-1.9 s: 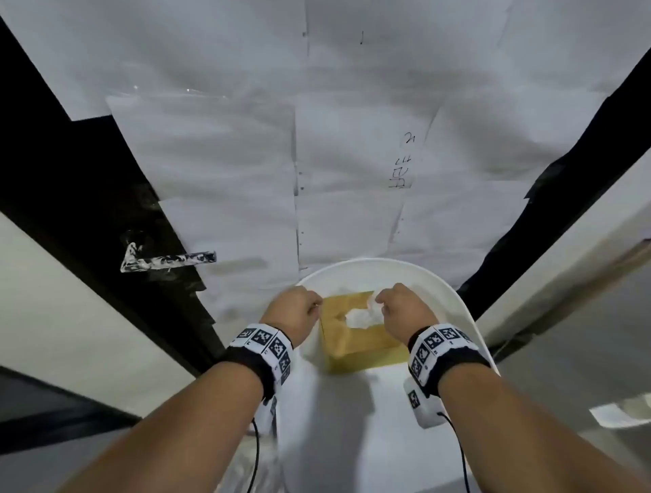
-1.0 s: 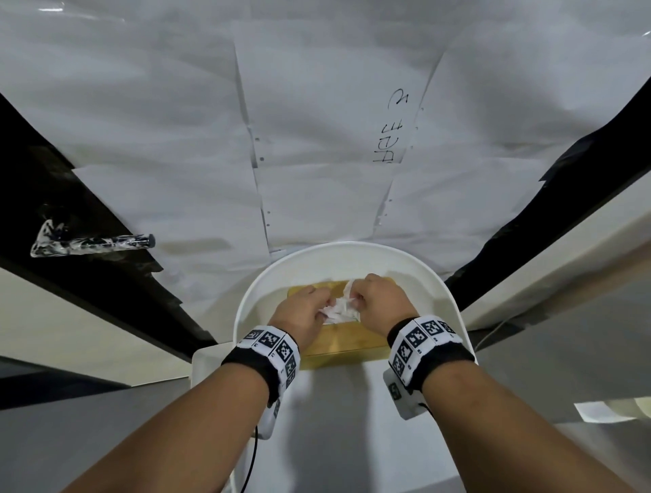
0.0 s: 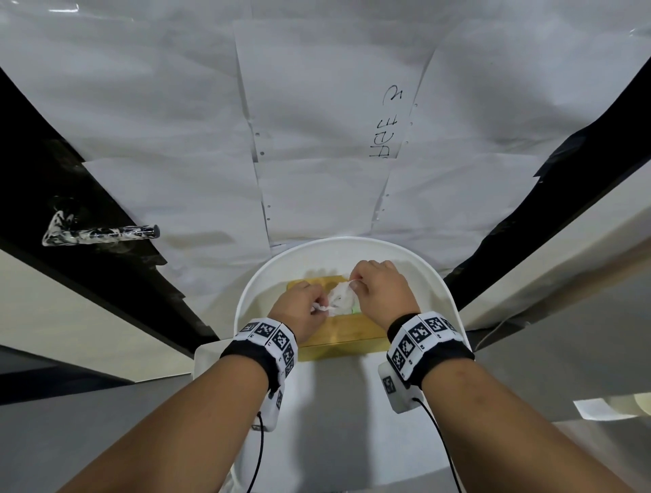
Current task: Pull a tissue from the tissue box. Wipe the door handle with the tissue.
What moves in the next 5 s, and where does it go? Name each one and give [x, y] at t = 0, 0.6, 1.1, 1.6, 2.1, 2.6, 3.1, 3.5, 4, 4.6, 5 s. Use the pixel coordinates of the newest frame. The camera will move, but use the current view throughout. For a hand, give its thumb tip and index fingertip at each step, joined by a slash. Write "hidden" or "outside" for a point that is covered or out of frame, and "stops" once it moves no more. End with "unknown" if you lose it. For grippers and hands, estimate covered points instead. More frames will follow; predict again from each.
white tissue: [341, 298] [339, 298] [328, 292] [315, 278] [292, 290] [190, 302] [96, 294] [87, 291] [86, 285] [83, 281] [85, 246]
left hand: [326, 310]/[325, 306] [332, 304]/[334, 288] [303, 276]/[306, 280] [287, 263]/[284, 272] [256, 285]/[266, 286] [186, 283]/[187, 299] [70, 286]/[86, 304] [53, 269]/[71, 270] [63, 270]/[59, 269] [61, 258]/[57, 262] [11, 233]/outside
right hand: [356, 282]/[354, 283] [350, 281]/[344, 283] [350, 279]/[349, 273] [349, 265]/[343, 265] [319, 259]/[308, 266] [211, 244]/[206, 255] [136, 269]/[117, 256] [121, 249]/[126, 251] [115, 264]/[112, 269] [102, 256]/[92, 252] [106, 222]/[80, 228]

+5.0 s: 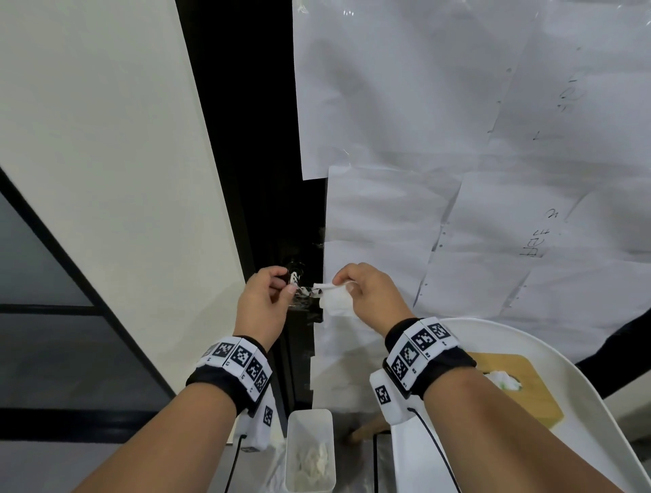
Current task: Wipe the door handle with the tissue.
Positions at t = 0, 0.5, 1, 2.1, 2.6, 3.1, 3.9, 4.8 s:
white tissue: [336, 299] [342, 294] [339, 294] [342, 299] [341, 296] [340, 294] [337, 293] [349, 293]
left hand: [291, 284]/[286, 270] [265, 271]/[236, 251] [261, 262]/[236, 251] [261, 267]/[237, 251] [261, 268]/[237, 251] [259, 252]/[220, 224] [268, 250]/[218, 226] [264, 257]/[222, 227]
right hand: [353, 284]/[336, 286] [359, 285]/[348, 282] [359, 299]/[355, 295] [370, 299]/[355, 300] [364, 297]/[351, 298] [362, 298]/[350, 302] [361, 301]/[350, 305] [368, 290]/[352, 289]

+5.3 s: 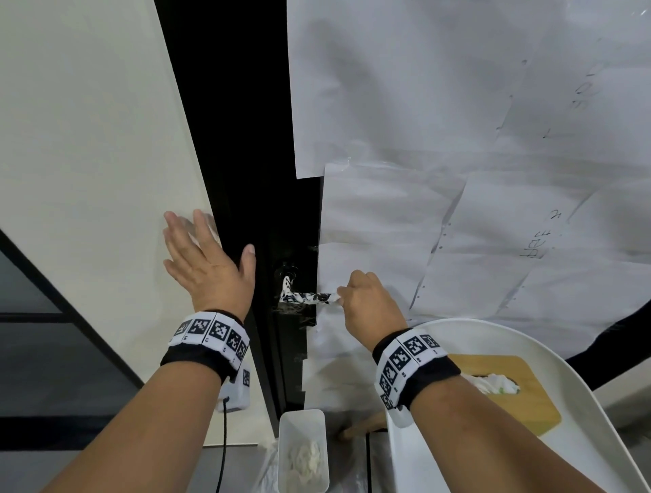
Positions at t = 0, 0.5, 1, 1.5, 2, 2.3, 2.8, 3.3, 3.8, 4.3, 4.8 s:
white tissue: [336, 299] [335, 300] [335, 301] [338, 298] [328, 301] [328, 298] [321, 299] [316, 299] [337, 299] [352, 303] [348, 300]
left hand: [247, 246]/[196, 216] [243, 236]/[191, 213] [244, 241]/[198, 214] [242, 237]/[198, 203] stops
right hand: [356, 304]/[351, 311] [352, 305]/[351, 312] [353, 305]/[348, 313] [358, 299]/[349, 306] [356, 312]/[341, 314] [355, 306]/[341, 307] [349, 307]/[334, 308] [345, 308]/[329, 308] [358, 304]/[340, 297] [372, 307]/[354, 298] [364, 307]/[355, 304]

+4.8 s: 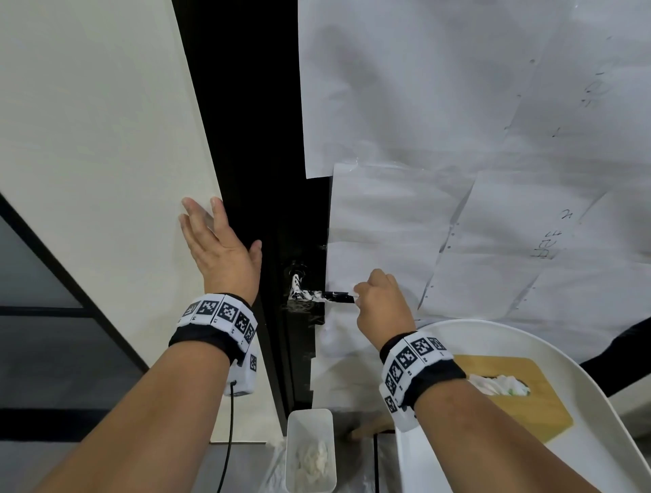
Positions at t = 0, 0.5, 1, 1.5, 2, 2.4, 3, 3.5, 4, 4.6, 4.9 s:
white tissue: [356, 298] [365, 299] [360, 321] [359, 300] [333, 301] [323, 296] [315, 294] [334, 317] [323, 307] [345, 296] [325, 299]
right hand: [372, 305]/[363, 302] [378, 297]/[360, 287] [367, 318]/[364, 316] [378, 305]/[365, 303] [355, 306]/[339, 306] [348, 305]/[335, 306] [335, 307]/[318, 299] [342, 322]/[336, 317] [328, 318]/[320, 304] [361, 304]/[345, 291] [344, 311]/[331, 300]

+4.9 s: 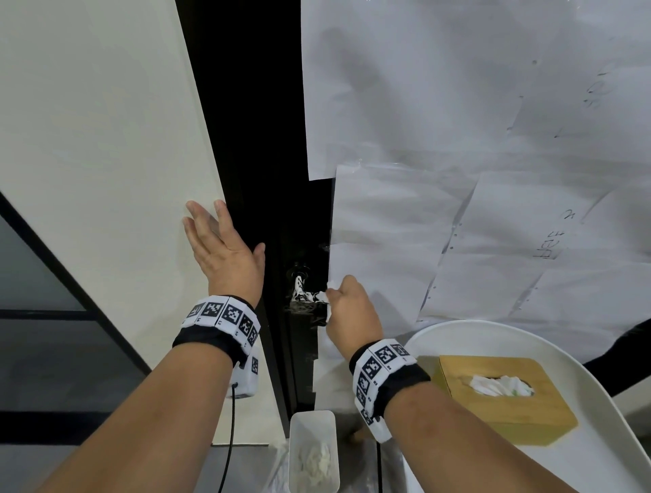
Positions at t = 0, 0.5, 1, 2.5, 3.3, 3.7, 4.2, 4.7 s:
white tissue: [328, 301] [325, 297] [329, 286] [322, 289] [315, 309] [298, 293] [305, 286] [310, 284]
left hand: [260, 242]/[216, 206] [260, 243]/[217, 206] [261, 244]/[216, 207] [261, 251]/[260, 231] [298, 306]/[300, 298] [286, 287]/[285, 290] [281, 277]/[289, 283] [293, 274]/[295, 282]
right hand: [347, 312]/[334, 302] [338, 310]/[324, 293] [341, 285]/[323, 275] [334, 291]/[325, 281] [320, 302]/[319, 292] [311, 296]/[310, 290] [336, 280]/[331, 278] [337, 268]/[331, 268]

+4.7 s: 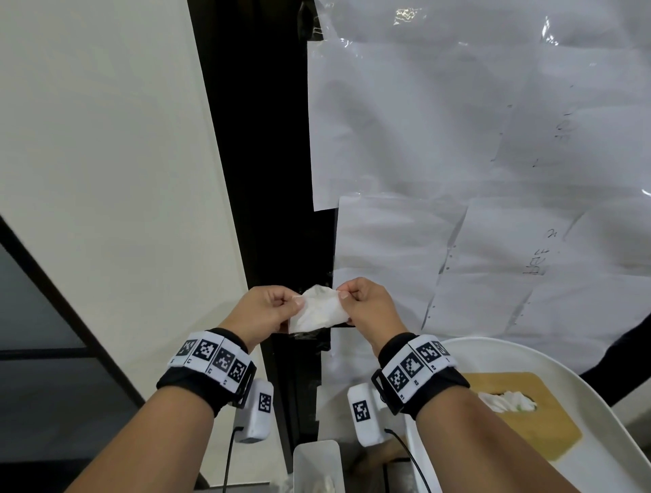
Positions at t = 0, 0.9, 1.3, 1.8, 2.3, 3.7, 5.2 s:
white tissue: [317, 309] [325, 306] [322, 333] [317, 327] [306, 321] [322, 325] [336, 326]
left hand: [302, 300]/[303, 308] [305, 305]/[300, 282] [321, 327]/[315, 295] [308, 322]/[310, 309] [285, 293]/[292, 284] [304, 305]/[303, 315] [322, 337]/[329, 333]
right hand: [343, 293]/[337, 293] [350, 300]/[343, 291] [338, 302]/[322, 295] [333, 304]/[331, 307] [322, 336]/[315, 336] [337, 306]/[332, 305] [365, 318]/[352, 317]

